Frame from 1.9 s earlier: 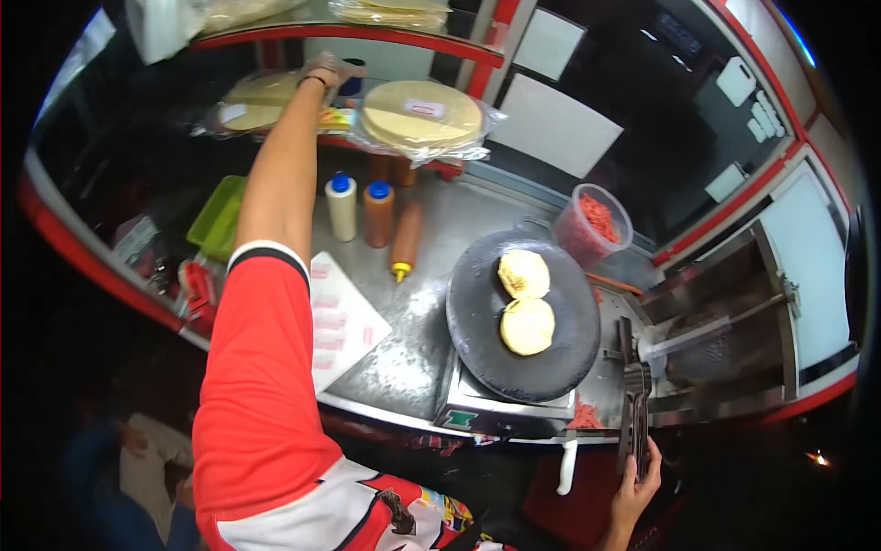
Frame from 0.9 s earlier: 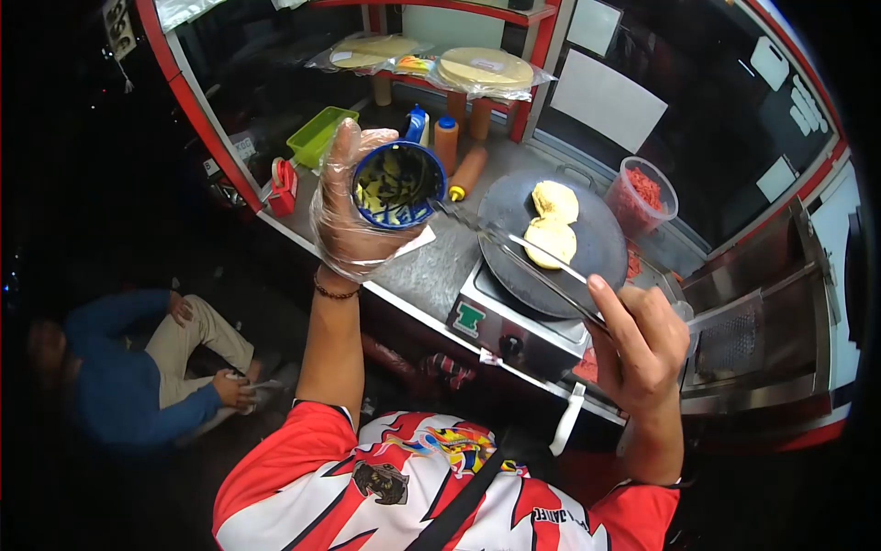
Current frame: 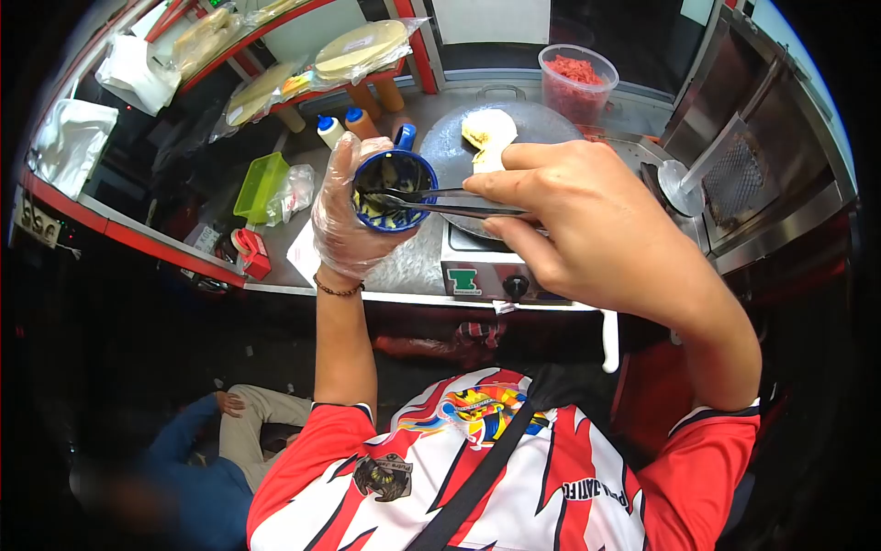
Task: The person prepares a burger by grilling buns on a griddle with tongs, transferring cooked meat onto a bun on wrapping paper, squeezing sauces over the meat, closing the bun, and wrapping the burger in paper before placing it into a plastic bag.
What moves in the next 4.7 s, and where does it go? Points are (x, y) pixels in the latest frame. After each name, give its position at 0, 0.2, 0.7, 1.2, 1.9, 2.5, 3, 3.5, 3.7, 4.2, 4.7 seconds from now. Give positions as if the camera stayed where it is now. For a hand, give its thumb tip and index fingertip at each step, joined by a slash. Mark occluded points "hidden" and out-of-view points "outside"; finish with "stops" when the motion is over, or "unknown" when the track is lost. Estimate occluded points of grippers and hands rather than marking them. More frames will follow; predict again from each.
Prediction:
blue mug of margarine: (394, 190) (387, 192) (422, 196) (436, 196) (436, 204) (436, 201) (275, 145) (286, 57) (291, 59) (290, 52) (290, 52)
metal tongs: (454, 204) (474, 197) (478, 230) (479, 245) (481, 240) (484, 232) (577, 213) (625, 212) (602, 211) (612, 205) (617, 201)
left hand: (426, 211)/(345, 135) (420, 211)/(340, 139) (443, 199)/(344, 171) (454, 199)/(349, 178) (452, 209)/(361, 185) (457, 212)/(372, 176) (304, 141)/(236, 144) (292, 43)/(266, 43) (293, 48)/(267, 48) (293, 172)/(285, 163) (337, 239)/(323, 229)
right hand: (504, 220)/(494, 194) (528, 217)/(516, 183) (503, 257)/(511, 252) (514, 263)/(515, 306) (509, 277)/(512, 259) (503, 245)/(494, 261) (600, 264)/(595, 248) (636, 257)/(645, 236) (612, 254)/(624, 229) (622, 248)/(633, 223) (629, 241)/(636, 215)

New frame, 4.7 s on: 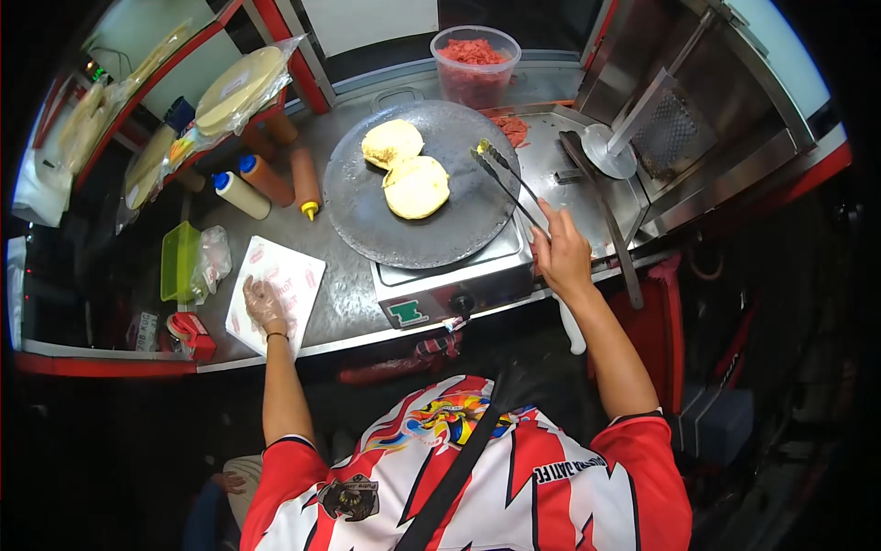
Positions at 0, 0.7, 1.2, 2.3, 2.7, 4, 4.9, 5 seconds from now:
metal tongs: (515, 190) (500, 203) (505, 247) (485, 207) (460, 226) (412, 142) stops
top half of burger bun: (392, 143) (392, 143) (431, 160) (375, 150) (375, 150) (383, 149) (396, 159) (393, 152)
bottom half of burger bun: (416, 186) (416, 186) (446, 206) (426, 171) (423, 199) stops
left hand: (265, 284)/(250, 277) (277, 188)/(281, 174) (426, 162)/(414, 160) (339, 125)/(338, 114) (293, 182)/(290, 169) (265, 224)/(264, 218) (284, 260)/(280, 252) (279, 260)/(275, 252)
right hand: (536, 230)/(540, 201) (519, 234)/(524, 205) (525, 288)/(531, 257) (518, 245)/(515, 211) (503, 261)/(484, 230) (463, 173)/(436, 141) (456, 172)/(431, 143) (454, 178)/(431, 145)

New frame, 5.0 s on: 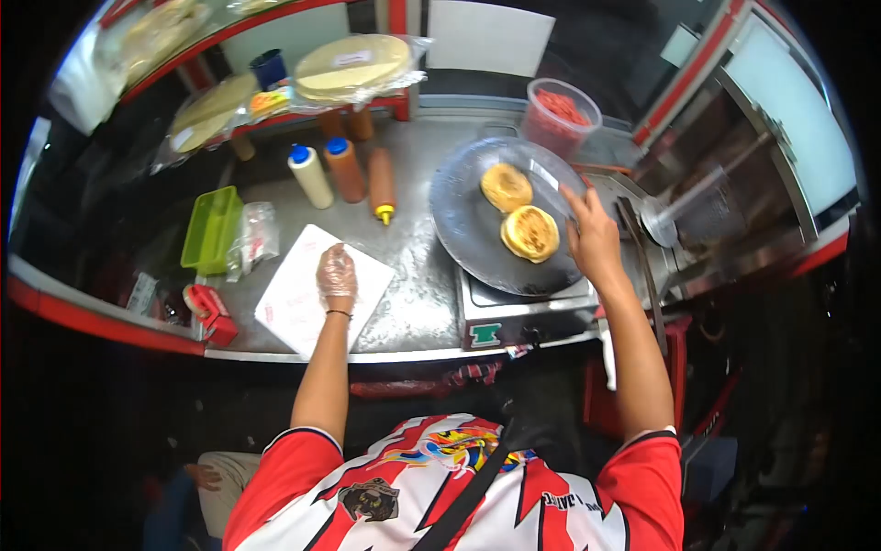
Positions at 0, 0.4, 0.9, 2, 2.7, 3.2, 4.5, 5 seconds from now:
metal tongs: (546, 179) (568, 189) (588, 245) (572, 247) (592, 246) (572, 191) (570, 187) (564, 187)
bottom half of burger bun: (530, 233) (530, 233) (538, 236) (511, 225) (551, 223) (541, 220) stops
left hand: (344, 255)/(340, 246) (345, 263)/(339, 248) (349, 272)/(339, 256) stops
right hand: (574, 222)/(563, 189) (599, 226)/(593, 190) (620, 273)/(608, 247) (601, 257)/(593, 263) (612, 278)/(615, 247) (595, 198)/(597, 206) (588, 205)/(590, 185) (580, 213)/(581, 192)

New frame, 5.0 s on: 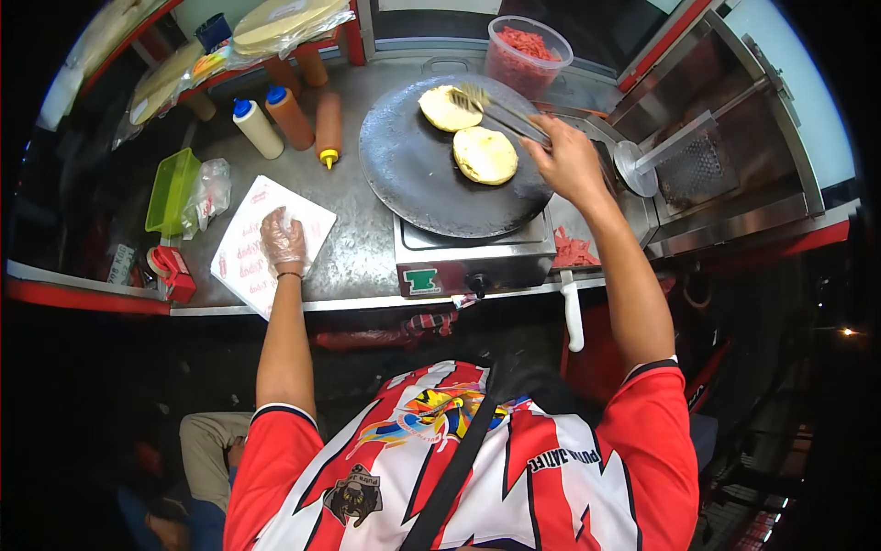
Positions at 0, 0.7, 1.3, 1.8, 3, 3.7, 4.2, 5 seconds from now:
metal tongs: (507, 117) (526, 166) (553, 221) (576, 122) (462, 128) (477, 102) (474, 102) (468, 131)
top half of burger bun: (450, 107) (448, 104) (448, 104) (448, 104) (433, 93) (403, 92) (416, 84) (420, 114)
bottom half of burger bun: (485, 156) (492, 156) (463, 145) stops
right hand: (526, 145)/(529, 123) (548, 204)/(551, 179) (591, 248)/(581, 211) (591, 164)/(606, 137) (503, 158)/(497, 123) (493, 134)/(503, 103) (487, 131)/(498, 108) (478, 143)/(485, 118)

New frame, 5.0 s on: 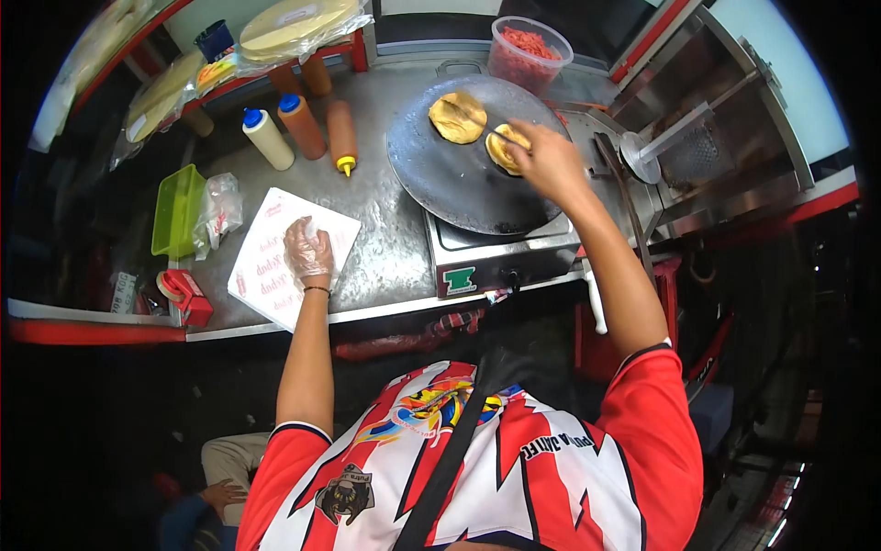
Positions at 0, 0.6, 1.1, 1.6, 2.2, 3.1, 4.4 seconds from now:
metal tongs: (500, 132) (542, 173) (609, 177) (581, 152) (570, 111) (535, 183) (471, 141)
bottom half of burger bun: (508, 149) (513, 149) (520, 150) (510, 131) (493, 168) (490, 168) (521, 150)
right hand: (511, 144)/(514, 119) (555, 201)/(562, 173) (630, 192)/(627, 205) (616, 173)/(612, 147) (595, 125)/(576, 106) (569, 205)/(569, 180) (526, 155)/(495, 125)

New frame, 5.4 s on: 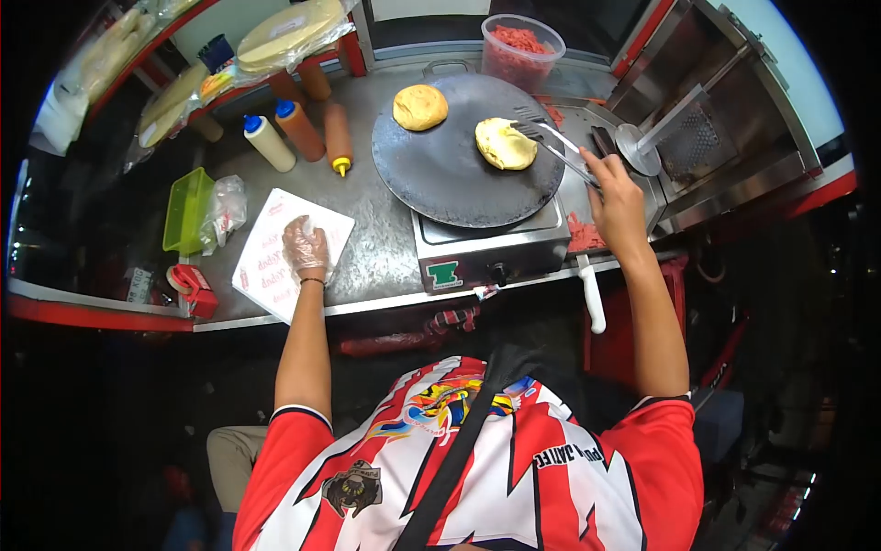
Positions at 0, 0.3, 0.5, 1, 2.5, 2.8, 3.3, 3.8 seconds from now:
metal tongs: (556, 145) (563, 127) (495, 142) (463, 115) (612, 176) (605, 175) (529, 143) (445, 147)
top half of burger bun: (420, 107) (420, 107) (420, 107) (418, 92) (490, 106) (490, 106) (472, 104) (371, 108)
bottom half of burger bun: (505, 143) (505, 143) (505, 143) (505, 143) (505, 143) (505, 143) (494, 145) (428, 161)
left hand: (315, 230)/(305, 218) (296, 195)/(289, 186) (363, 86)/(363, 82) (382, 72)/(380, 70) (489, 281)/(505, 290) (481, 218)/(464, 207) (469, 143)/(442, 114) (312, 152)/(289, 134)
right hand: (591, 186)/(572, 158) (588, 165)/(590, 139) (524, 154)/(523, 168) (483, 148)/(492, 120) (636, 206)/(630, 189) (636, 191)/(622, 190) (551, 153)/(548, 158) (479, 168)/(478, 172)

